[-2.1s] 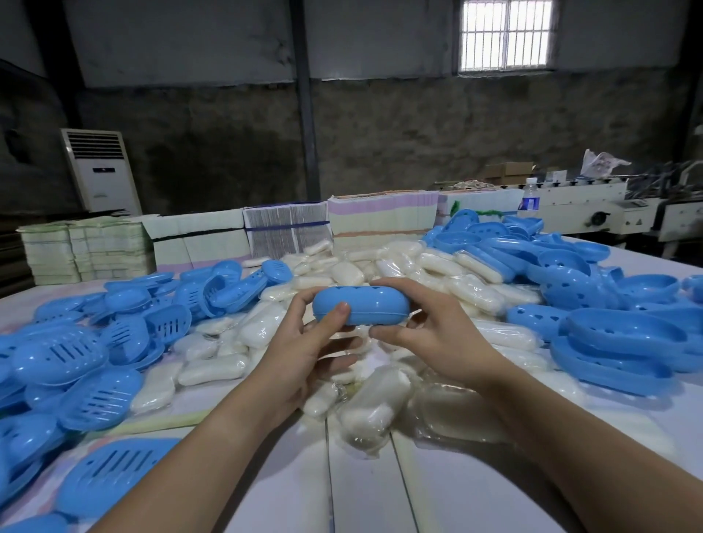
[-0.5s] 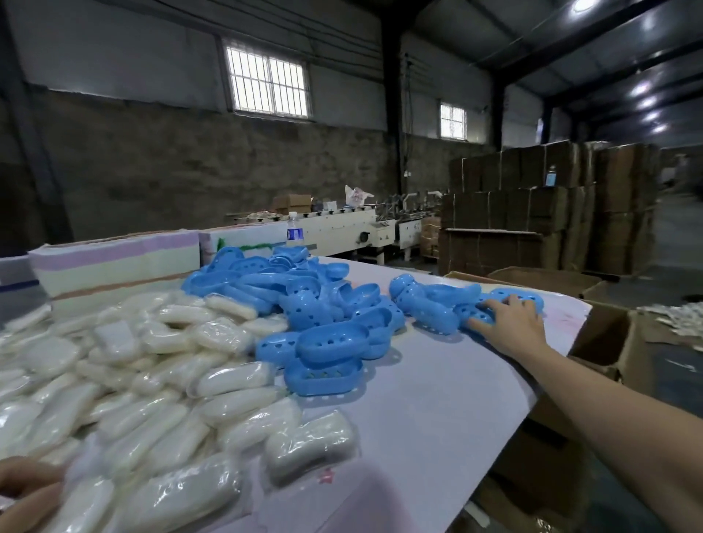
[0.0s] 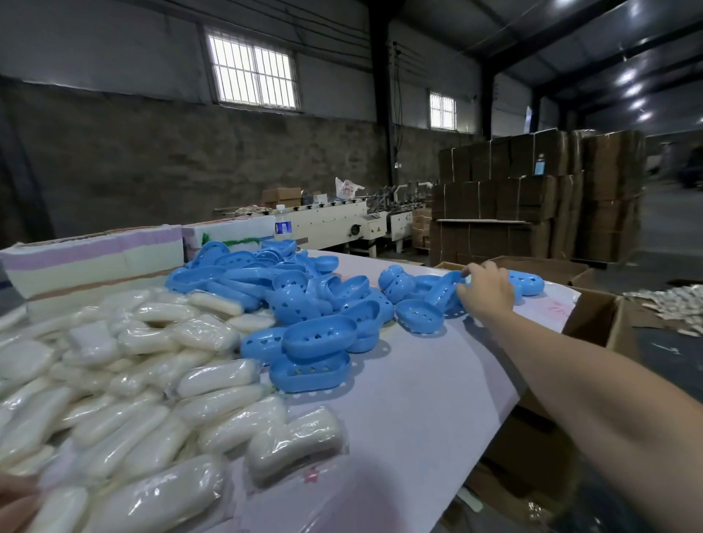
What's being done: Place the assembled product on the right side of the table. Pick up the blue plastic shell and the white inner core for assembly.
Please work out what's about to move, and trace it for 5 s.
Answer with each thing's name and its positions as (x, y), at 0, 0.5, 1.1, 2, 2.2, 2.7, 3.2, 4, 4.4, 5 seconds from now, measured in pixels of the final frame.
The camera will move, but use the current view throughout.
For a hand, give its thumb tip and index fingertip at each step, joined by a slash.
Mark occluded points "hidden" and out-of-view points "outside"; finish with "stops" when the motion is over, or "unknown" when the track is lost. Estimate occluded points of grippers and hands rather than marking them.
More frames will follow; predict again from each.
wrapped white soap bar: hidden hidden hidden hidden hidden hidden hidden (158, 374) (159, 376) outside

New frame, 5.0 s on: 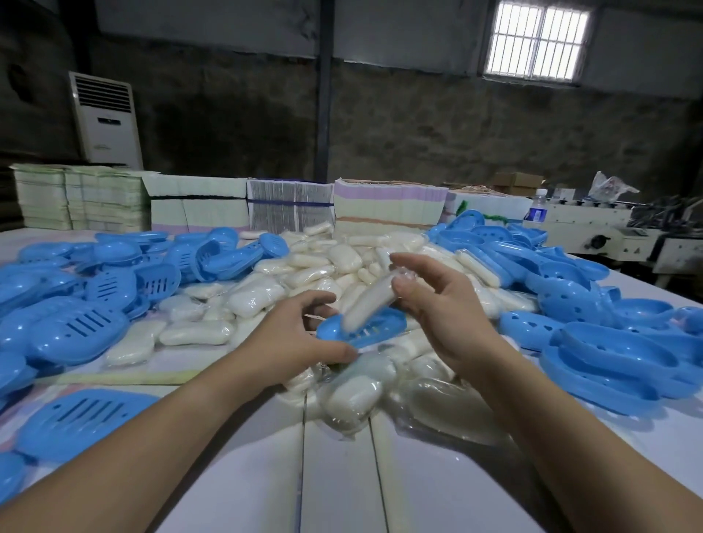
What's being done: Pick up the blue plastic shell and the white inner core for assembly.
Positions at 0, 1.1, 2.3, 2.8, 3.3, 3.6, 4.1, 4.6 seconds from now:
blue slotted soap case base: (362, 329) (353, 322) hidden hidden (368, 354) (403, 351) (358, 325) (349, 310)
wrapped white soap bar: (371, 300) (352, 316) hidden hidden (355, 347) (383, 346) (358, 320) hidden
blue soap case lid with heart holes: hidden hidden outside outside outside (587, 240) (378, 280) (349, 292)
right hand: (391, 281)/(388, 258) (391, 313)/(370, 290) unknown

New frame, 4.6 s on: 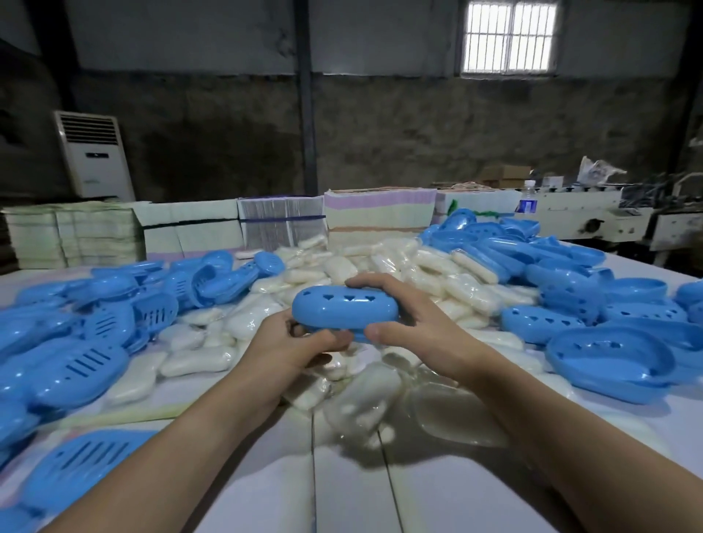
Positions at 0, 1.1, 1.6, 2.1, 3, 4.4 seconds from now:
blue slotted soap case base: (345, 327) (349, 337) (345, 330) (351, 327) (349, 332) (351, 314)
blue soap case lid with heart holes: (345, 307) (353, 324) (350, 315) (353, 312) (352, 322) (352, 300)
left hand: (346, 340)/(344, 317) (349, 329)/(360, 316) (348, 322)/(338, 306) (342, 313)/(347, 303) (334, 312)/(354, 310) (337, 305)/(345, 289)
right hand: (363, 330)/(345, 287) (363, 332)/(337, 302) (366, 325)/(335, 296) (371, 312)/(344, 296) (352, 361)/(338, 297) (359, 333)/(347, 280)

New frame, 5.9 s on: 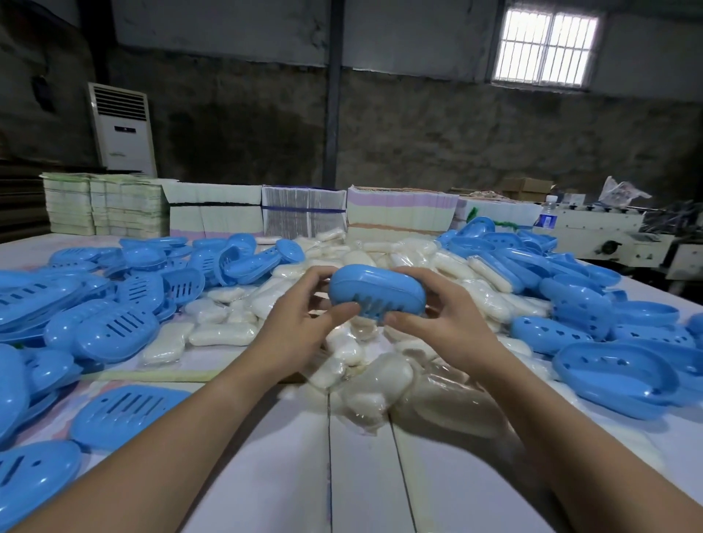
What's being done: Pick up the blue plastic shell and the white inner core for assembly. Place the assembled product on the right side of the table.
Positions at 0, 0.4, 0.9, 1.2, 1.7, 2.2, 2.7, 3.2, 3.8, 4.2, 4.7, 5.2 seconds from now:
blue slotted soap case base: (376, 306) (431, 311) outside outside outside outside stops
blue soap case lid with heart holes: (377, 287) (433, 297) outside outside outside outside stops
blue slotted soap case base: (115, 333) (115, 333) (115, 333) (115, 333) (115, 333) (115, 333) (115, 333) (115, 333) (121, 340) (237, 253) (346, 335) (348, 328)
left hand: (359, 305)/(350, 277) (369, 336)/(365, 277) (363, 361)/(361, 338) unknown
right hand: (384, 315)/(384, 274) (427, 306)/(413, 273) outside unknown

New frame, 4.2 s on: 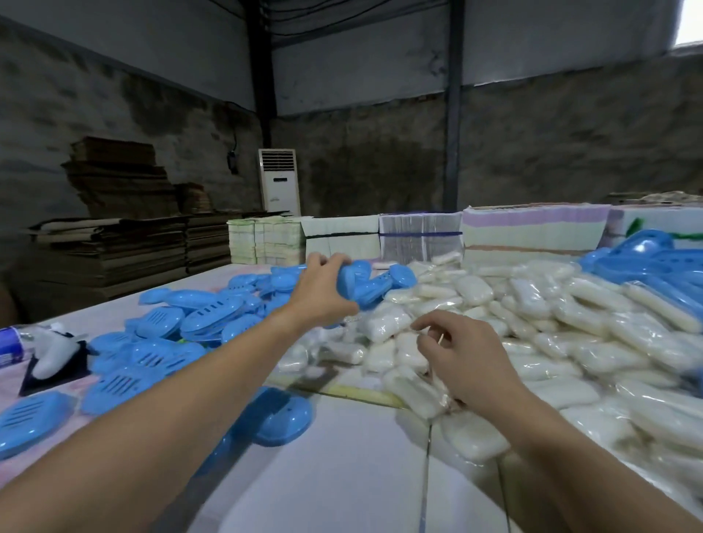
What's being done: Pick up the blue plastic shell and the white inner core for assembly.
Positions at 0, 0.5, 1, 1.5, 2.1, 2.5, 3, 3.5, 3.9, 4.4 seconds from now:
blue slotted soap case base: (345, 281) (443, 367) (445, 360) (460, 376) (450, 345) (443, 333) (450, 344) (463, 357) (470, 373) (473, 375)
wrapped white soap bar: hidden hidden hidden hidden (466, 334) (445, 333) (450, 340) (464, 353) (469, 367) (469, 369)
left hand: (351, 306)/(351, 266) (461, 394)/(451, 324) (468, 386)/(451, 322) (481, 411)/(470, 341) (473, 380)/(447, 305) (466, 361)/(435, 299) (469, 375)/(442, 312) (479, 397)/(460, 326) (476, 411)/(468, 340) (479, 413)/(469, 344)
right hand: (422, 339)/(410, 332) (506, 326)/(503, 309) (583, 354)/(581, 332) (628, 316)/(633, 322) (501, 307)/(488, 301) (477, 316)/(465, 320) (474, 337)/(462, 318) (490, 342)/(480, 322) outside outside

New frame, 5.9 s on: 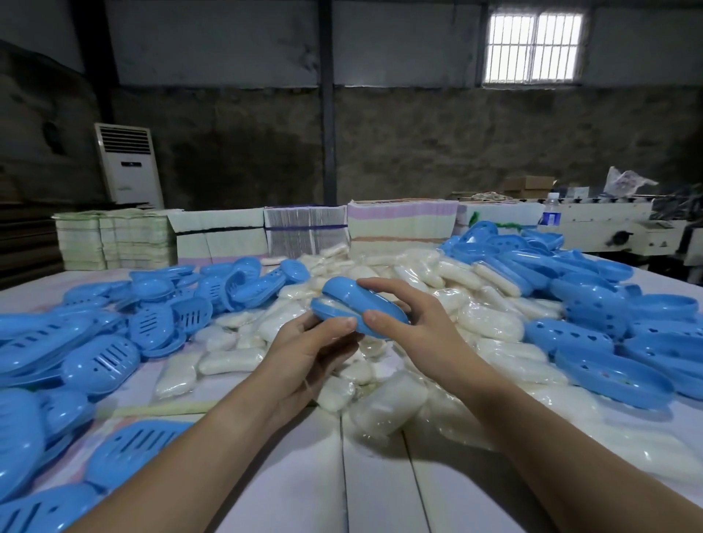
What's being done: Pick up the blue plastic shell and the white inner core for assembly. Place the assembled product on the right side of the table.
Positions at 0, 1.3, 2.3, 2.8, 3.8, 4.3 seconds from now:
blue slotted soap case base: (349, 320) (357, 322) (374, 328) (378, 332) hidden hidden
blue soap case lid with heart holes: (366, 301) (357, 310) (379, 312) (377, 317) hidden hidden
left hand: (354, 323)/(360, 308) (356, 319)/(362, 316) (349, 330)/(349, 298) (354, 337)/(357, 294) unknown
right hand: (365, 312)/(357, 282) (366, 315)/(353, 295) (375, 335)/(367, 288) (383, 311)/(365, 295) unknown

